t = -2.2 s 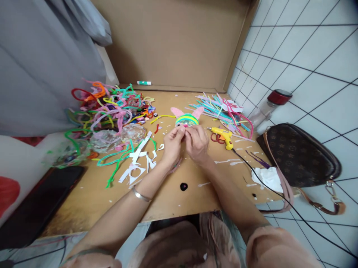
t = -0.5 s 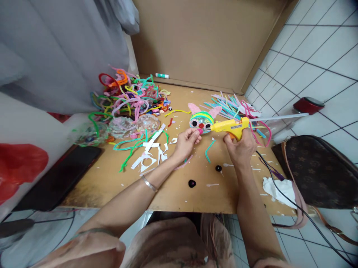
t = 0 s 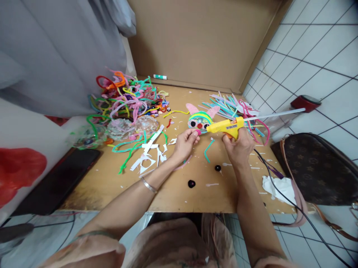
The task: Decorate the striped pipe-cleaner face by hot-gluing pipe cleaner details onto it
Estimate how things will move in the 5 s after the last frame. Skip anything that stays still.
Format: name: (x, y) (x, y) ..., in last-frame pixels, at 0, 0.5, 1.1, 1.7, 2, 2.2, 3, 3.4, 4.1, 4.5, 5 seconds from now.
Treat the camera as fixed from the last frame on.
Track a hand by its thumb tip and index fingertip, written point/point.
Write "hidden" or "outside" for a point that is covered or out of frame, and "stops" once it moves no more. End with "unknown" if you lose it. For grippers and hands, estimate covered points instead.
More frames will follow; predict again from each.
yellow hot glue gun: (228, 127) (227, 127) (228, 127) (228, 127) (228, 127) (229, 126) (232, 126) (238, 131) (241, 141) stops
small magenta pipe-cleaner piece: (199, 132) (199, 132) (200, 133) (199, 132) (199, 132) (200, 133) (199, 132) (203, 133) (203, 135) (207, 135) (226, 115)
left hand: (199, 131)/(199, 136) (199, 130)/(198, 137) (199, 131)/(199, 138) (201, 131)/(198, 138) (200, 131)/(198, 139) (201, 132)/(199, 139) (200, 131)/(197, 139) (204, 133)/(201, 137) (205, 134)/(201, 138) (204, 136)/(203, 138) (205, 123)/(206, 116)
right hand: (227, 135)/(230, 130) (227, 135)/(230, 131) (226, 135)/(230, 129) (227, 136)/(230, 130) (227, 136)/(231, 130) (227, 136)/(231, 129) (229, 135)/(233, 133) (232, 134)/(241, 135) (203, 140)/(203, 135) (211, 136)/(206, 136) (228, 112)/(226, 116)

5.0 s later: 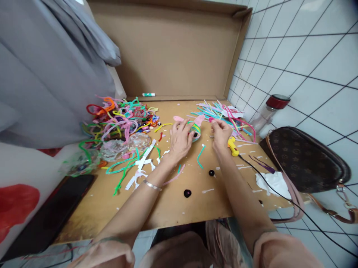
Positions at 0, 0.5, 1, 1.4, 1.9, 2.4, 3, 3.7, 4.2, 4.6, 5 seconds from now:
small magenta pipe-cleaner piece: (211, 121) (202, 127) (199, 129) stops
left hand: (193, 131)/(194, 124) (188, 134)/(190, 130) stops
right hand: (213, 118)/(212, 121) (202, 127)/(202, 128) (200, 128)/(200, 129) stops

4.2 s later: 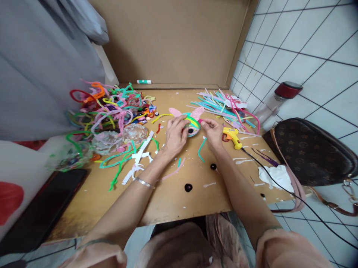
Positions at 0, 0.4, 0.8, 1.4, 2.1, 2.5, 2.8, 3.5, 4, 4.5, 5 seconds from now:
left hand: (187, 128)/(191, 124) (187, 128)/(191, 124) (187, 128)/(191, 124) (186, 128)/(190, 124) (188, 129)/(191, 124) (189, 129)/(192, 124) (189, 129)/(192, 124) (189, 129)/(192, 123) (179, 125)/(176, 120) (182, 129)/(180, 121) (183, 130)/(179, 121)
right hand: (200, 120)/(200, 121) (200, 121)/(199, 122) (200, 121)/(199, 122) (200, 120)/(200, 121) (204, 121)/(204, 120) (206, 121)/(207, 119) (206, 121)/(206, 119) (196, 128)/(190, 126) (197, 130)/(191, 126) (200, 132)/(192, 125) (200, 131)/(192, 124)

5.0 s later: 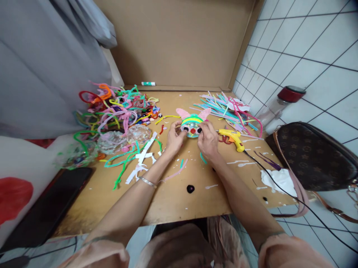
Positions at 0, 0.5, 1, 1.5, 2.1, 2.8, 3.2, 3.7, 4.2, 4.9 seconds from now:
small magenta pipe-cleaner piece: (180, 145) (180, 145) (180, 145) (180, 145) (180, 145) (180, 141) (186, 135) stops
left hand: (186, 131)/(182, 123) (185, 131)/(181, 123) (186, 131)/(181, 124) (185, 130)/(182, 124) (176, 129)/(177, 128) (182, 138)/(181, 140) (184, 136)/(188, 137) (188, 134)/(187, 137) (187, 132)/(187, 137) (189, 135)/(185, 139)
right hand: (203, 133)/(195, 126) (201, 133)/(194, 125) (201, 133)/(194, 125) (200, 133)/(193, 126) (206, 129)/(199, 121) (221, 121)/(217, 119) (186, 135)/(188, 137) (187, 134)/(190, 136) (187, 135)/(190, 135) (186, 139)/(184, 132)

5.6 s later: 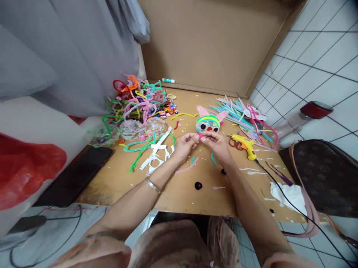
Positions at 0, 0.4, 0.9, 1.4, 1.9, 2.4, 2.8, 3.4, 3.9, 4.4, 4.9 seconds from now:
yellow hot glue gun: (246, 143) (246, 143) (246, 143) (246, 143) (246, 143) (246, 143) (246, 143) (246, 143) (246, 143) (243, 141) (243, 130)
right hand: (198, 139)/(199, 135) (200, 137)/(202, 137) (200, 137)/(201, 138) (200, 138)/(202, 142) (198, 139)/(200, 143) (202, 138)/(203, 141) (202, 139)/(204, 141) (201, 139)/(203, 142) (205, 135)/(205, 137) (238, 143)/(247, 145) (231, 136)/(241, 136)

